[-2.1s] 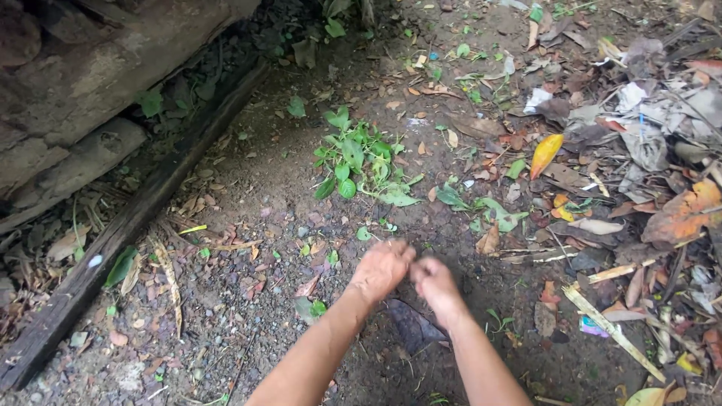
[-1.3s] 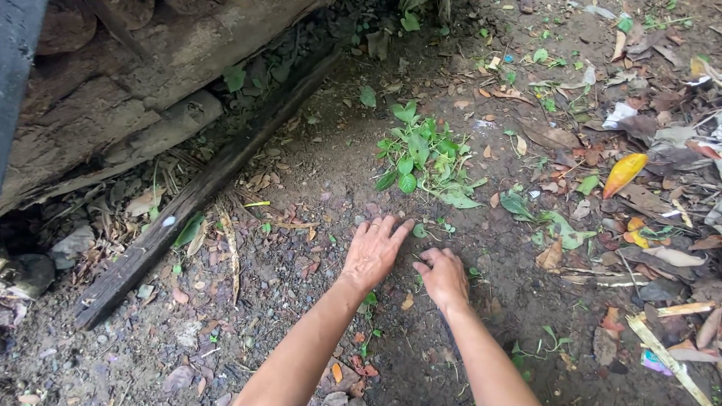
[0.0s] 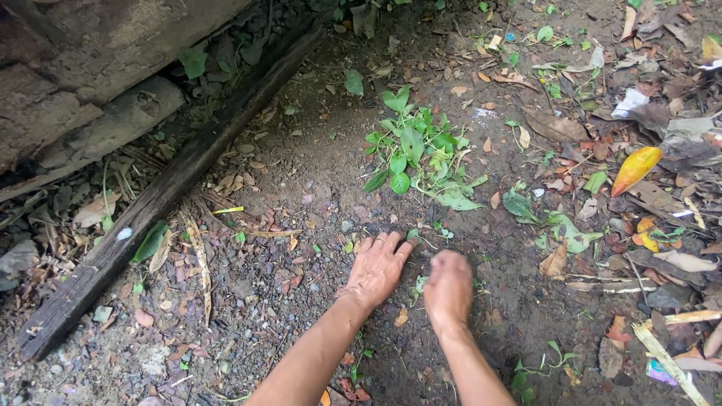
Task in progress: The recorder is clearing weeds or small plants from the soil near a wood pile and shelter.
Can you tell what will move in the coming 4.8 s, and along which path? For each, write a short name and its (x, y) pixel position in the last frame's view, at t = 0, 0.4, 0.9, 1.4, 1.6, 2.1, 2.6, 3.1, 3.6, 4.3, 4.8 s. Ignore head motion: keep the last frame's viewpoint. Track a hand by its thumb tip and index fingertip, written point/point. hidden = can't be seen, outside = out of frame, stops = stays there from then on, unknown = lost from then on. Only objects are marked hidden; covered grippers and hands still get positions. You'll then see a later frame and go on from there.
dark green leafy weed: (519, 205) (519, 205) (519, 205) (519, 205) (519, 205) (519, 205) (519, 205) (519, 205) (519, 205) (485, 208) (481, 219)
left hand: (395, 261)/(414, 239) (401, 252)/(417, 232) (412, 253)/(431, 224) (445, 291)/(491, 258) (453, 317)/(503, 286) (588, 320)/(658, 291) outside (555, 319)/(593, 277) (501, 291)/(514, 243) (517, 231)/(518, 211) (507, 229)/(496, 231)
right hand: (438, 265)/(438, 261) (434, 240)/(436, 221) (455, 245)/(456, 238) (583, 289)/(586, 281) (604, 308)/(609, 301) outside outside (687, 312)/(706, 298) (561, 302)/(570, 285) (499, 229)/(489, 234) (499, 233)/(498, 235)

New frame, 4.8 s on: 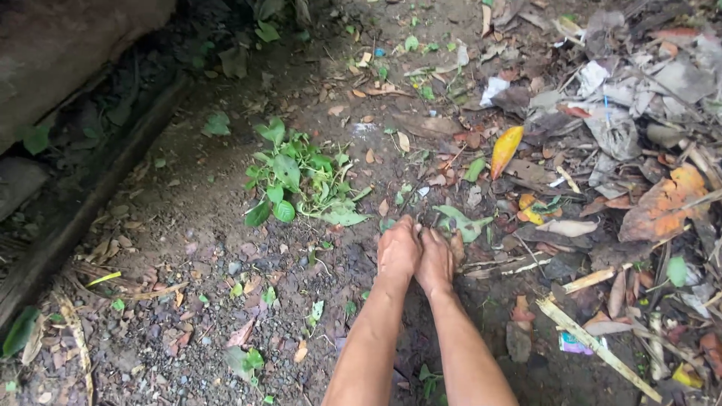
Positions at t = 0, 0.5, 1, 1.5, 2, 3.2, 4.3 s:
dark green leafy weed: (387, 224) hidden hidden hidden hidden hidden (561, 307)
dry tan-brown leaf: (456, 245) hidden hidden hidden hidden (463, 310) (463, 310)
large ragged pale green leaf: (463, 223) (463, 223) (463, 223) (465, 216) (464, 217) (462, 242) (462, 242)
left hand: (417, 228)/(411, 232) (413, 237)/(412, 223) (407, 279)/(409, 273) (387, 261)/(385, 247) (385, 260)/(383, 252) (628, 281)/(653, 250) (449, 379)/(479, 323)
right hand: (417, 233)/(419, 234) (428, 235)/(425, 234) (434, 235)/(437, 236) (429, 226)/(433, 218) (422, 218)/(430, 226) (651, 279)/(673, 249) (486, 360)/(472, 326)

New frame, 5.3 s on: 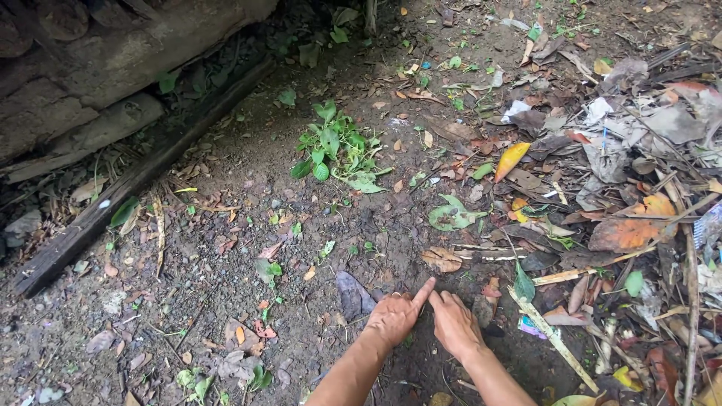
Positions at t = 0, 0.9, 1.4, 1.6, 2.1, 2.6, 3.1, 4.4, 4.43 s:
small bright green seedling: hidden hidden hidden hidden hidden (370, 260) (375, 267) (333, 212) (331, 210)
left hand: (406, 308)/(430, 277) (413, 246)/(423, 221) (529, 270)/(551, 241) (457, 237)/(480, 213) (340, 249)/(350, 233) (347, 266)/(338, 249) (345, 264)/(344, 260) (307, 205)/(310, 200) (305, 205)/(307, 200)
right hand: (443, 315)/(432, 295) (431, 247)/(428, 231) (535, 256)/(543, 248) (467, 236)/(474, 224) (379, 261)/(384, 256) (374, 267)/(385, 256) (382, 271)/(387, 265) (327, 214)/(332, 203) (325, 213)/(331, 201)

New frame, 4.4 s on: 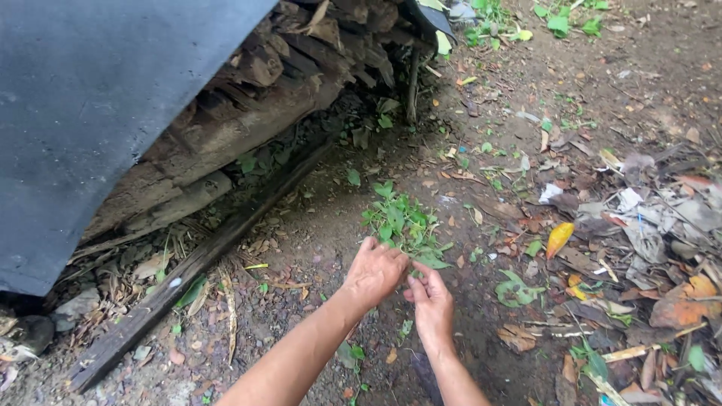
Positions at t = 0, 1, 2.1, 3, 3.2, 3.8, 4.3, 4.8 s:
small bright green seedling: (415, 274) (395, 290) (375, 322) (368, 346) (370, 346) (371, 346) (363, 369) (362, 381)
left hand: (399, 270)/(399, 265) (350, 301)/(373, 280) (352, 371)/(353, 364) (353, 358)/(358, 351) (353, 357)/(360, 351) (352, 356)/(356, 349) (339, 359)/(356, 352) outside/(332, 384)
right hand: (410, 278)/(412, 265) (398, 292)/(399, 286) (378, 326)/(376, 320) (364, 354)/(362, 342) (367, 352)/(364, 340) (368, 350)/(366, 341) (365, 373)/(360, 365) (368, 387)/(359, 371)

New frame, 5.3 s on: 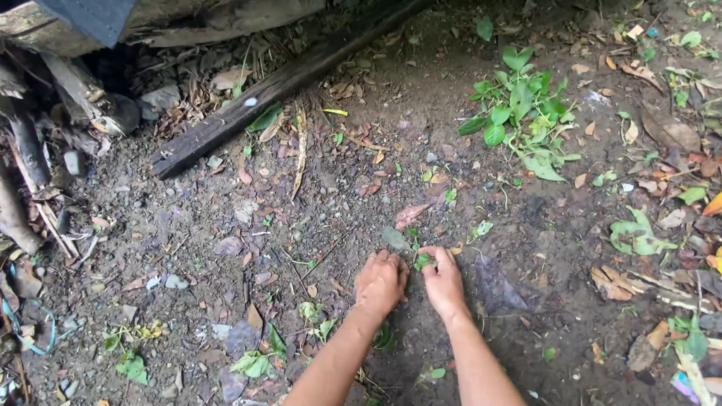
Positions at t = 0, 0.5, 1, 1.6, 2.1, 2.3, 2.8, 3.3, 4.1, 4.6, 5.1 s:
small bright green seedling: (423, 261) (415, 262) (414, 262) (416, 261) (417, 255) (422, 259) (470, 264) (482, 266) (474, 254) (478, 221) (479, 214)
left hand: (404, 273)/(399, 270) (399, 265)/(396, 258) (398, 255)/(401, 254) (395, 263)/(400, 257) (398, 255)/(404, 249) (405, 252)/(409, 249) (451, 262)/(463, 249) (453, 257)/(456, 248) (437, 249)/(453, 228) (454, 231)/(460, 217) (460, 235)/(462, 227)
right hand: (425, 259)/(422, 251) (413, 267)/(412, 247) (413, 265)/(416, 256) (407, 268)/(416, 260) (410, 259)/(416, 254) (416, 261)/(420, 258) (462, 263)/(468, 252) (476, 264)/(484, 254) (481, 257)/(476, 246) (478, 215)/(482, 204) (475, 208)/(480, 206)

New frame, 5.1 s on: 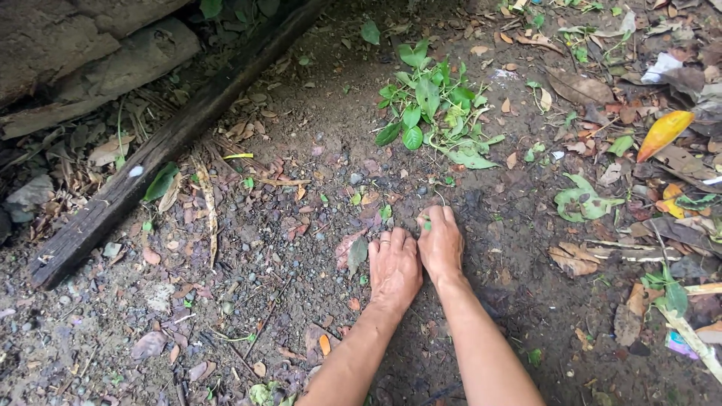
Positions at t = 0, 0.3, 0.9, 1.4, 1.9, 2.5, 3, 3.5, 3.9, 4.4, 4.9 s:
small bright green seedling: (428, 226) (456, 216) (453, 185) (451, 195) (523, 236) (593, 282) (524, 250) (442, 240) (390, 277) (376, 285) (411, 268)
left hand: (413, 255)/(413, 246) (410, 235)/(402, 231) (428, 186)/(430, 177) (429, 204)/(435, 195) (516, 251)/(522, 230) (601, 294)/(600, 281) (511, 274)/(516, 259) (405, 257)/(416, 240) (353, 289)/(364, 276) (357, 310)/(358, 284) (364, 283)/(377, 263)
right hand: (422, 220)/(426, 216) (451, 214)/(454, 210) (447, 180)/(449, 170) (448, 193)/(453, 188) (511, 236)/(501, 223) (581, 288)/(578, 272) (515, 258)/(507, 243) (428, 246)/(425, 231) (383, 279)/(384, 269) (385, 289)/(377, 273) (422, 275)/(415, 254)

